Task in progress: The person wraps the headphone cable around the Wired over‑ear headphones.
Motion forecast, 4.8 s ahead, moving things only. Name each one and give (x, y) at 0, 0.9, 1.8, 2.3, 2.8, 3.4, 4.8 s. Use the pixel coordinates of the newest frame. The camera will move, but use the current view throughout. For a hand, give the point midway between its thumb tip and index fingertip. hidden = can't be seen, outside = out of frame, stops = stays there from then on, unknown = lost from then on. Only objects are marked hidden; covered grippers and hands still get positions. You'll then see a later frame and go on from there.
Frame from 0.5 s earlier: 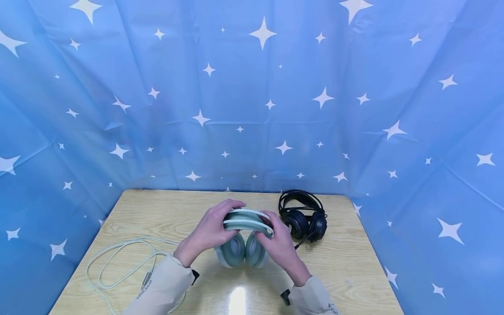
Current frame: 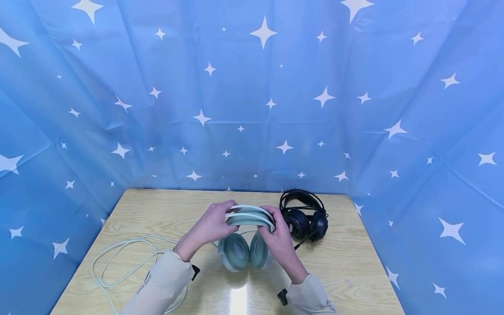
mint green wired over-ear headphones: (247, 236) (241, 228) (229, 206) (218, 203) (221, 201) (226, 210) (209, 183)
left hand: (245, 220) (229, 203) (191, 182) (185, 182) (190, 180) (208, 186) (176, 174)
right hand: (265, 216) (284, 209) (287, 227) (292, 229) (278, 229) (273, 237) (296, 220)

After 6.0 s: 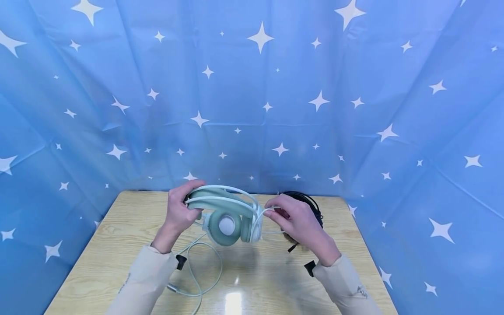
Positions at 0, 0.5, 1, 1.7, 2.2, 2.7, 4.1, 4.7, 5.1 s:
mint green wired over-ear headphones: (227, 214) (227, 222) (228, 234) (243, 230) (246, 211) (252, 194) (246, 185) (244, 193) (241, 193)
left hand: (210, 192) (208, 194) (206, 198) (204, 195) (202, 187) (207, 184) (215, 184) (221, 187) (218, 189)

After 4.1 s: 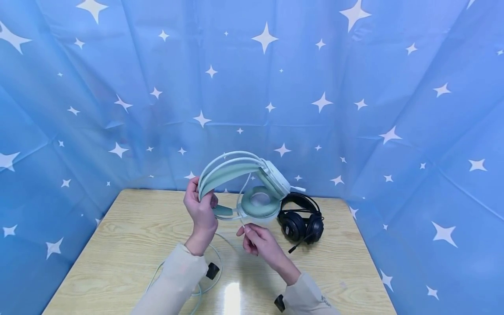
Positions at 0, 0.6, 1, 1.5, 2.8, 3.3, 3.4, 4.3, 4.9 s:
mint green wired over-ear headphones: (248, 186) (246, 193) (243, 193) (234, 196) (237, 214) (237, 217) (236, 217) (236, 230) (241, 234)
left hand: (217, 184) (223, 187) (220, 189) (218, 191) (220, 194) (218, 194) stops
right hand: (247, 233) (246, 241) (249, 241) (270, 232) (286, 208) (286, 207) (286, 206) (284, 205) (279, 203)

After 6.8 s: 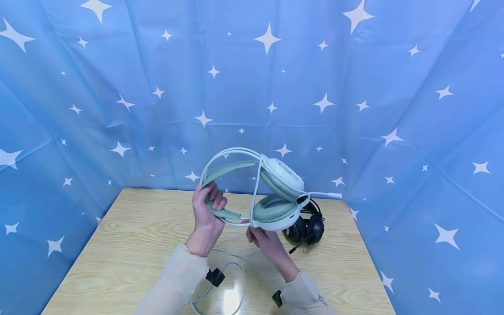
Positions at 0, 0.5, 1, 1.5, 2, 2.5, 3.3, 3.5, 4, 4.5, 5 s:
mint green wired over-ear headphones: (258, 190) (253, 183) (242, 182) (239, 185) (236, 188) (233, 190) (231, 195) (231, 198) (232, 208) (234, 218) (235, 221)
left hand: (217, 186) (214, 183) (213, 180) (219, 183) (219, 186) (218, 187) (214, 187) (216, 188) (220, 190) (224, 195) (222, 195)
right hand: (252, 224) (248, 228) (247, 234) (252, 232) (264, 223) (275, 217) (288, 211) (292, 211) (292, 210) (292, 207) (292, 205)

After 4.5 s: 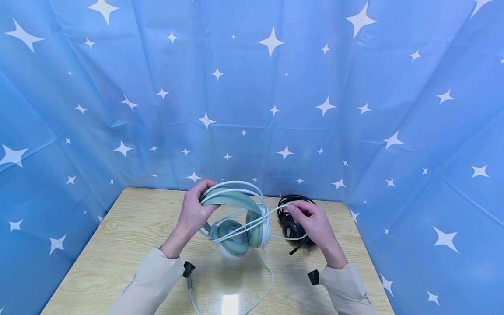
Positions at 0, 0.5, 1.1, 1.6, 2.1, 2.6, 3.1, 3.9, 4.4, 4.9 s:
mint green wired over-ear headphones: (236, 219) (238, 222) (238, 228) (239, 232) (238, 236) (241, 235) (242, 222) (235, 210) (244, 210) (249, 199)
left hand: (227, 195) (225, 195) (215, 195) (216, 195) (216, 198) (216, 195) (208, 191) (201, 184) (207, 187) (211, 187)
right hand: (293, 208) (294, 206) (290, 203) (283, 203) (282, 200) (273, 217) (280, 224) (288, 221) (279, 221) (269, 232)

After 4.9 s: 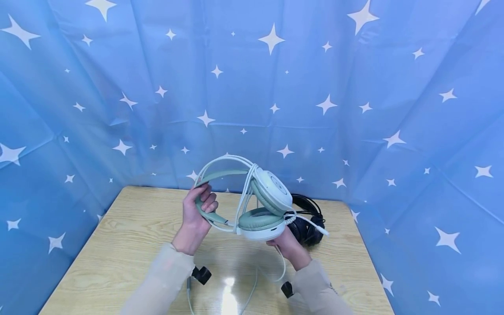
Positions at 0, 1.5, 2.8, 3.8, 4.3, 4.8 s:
mint green wired over-ear headphones: (249, 199) (248, 191) (236, 193) (233, 195) (234, 204) (236, 217)
left hand: (210, 187) (215, 186) (218, 189) (217, 190) (220, 192) (225, 195)
right hand: (269, 231) (243, 231) (260, 230) (288, 217) (293, 210) (294, 205)

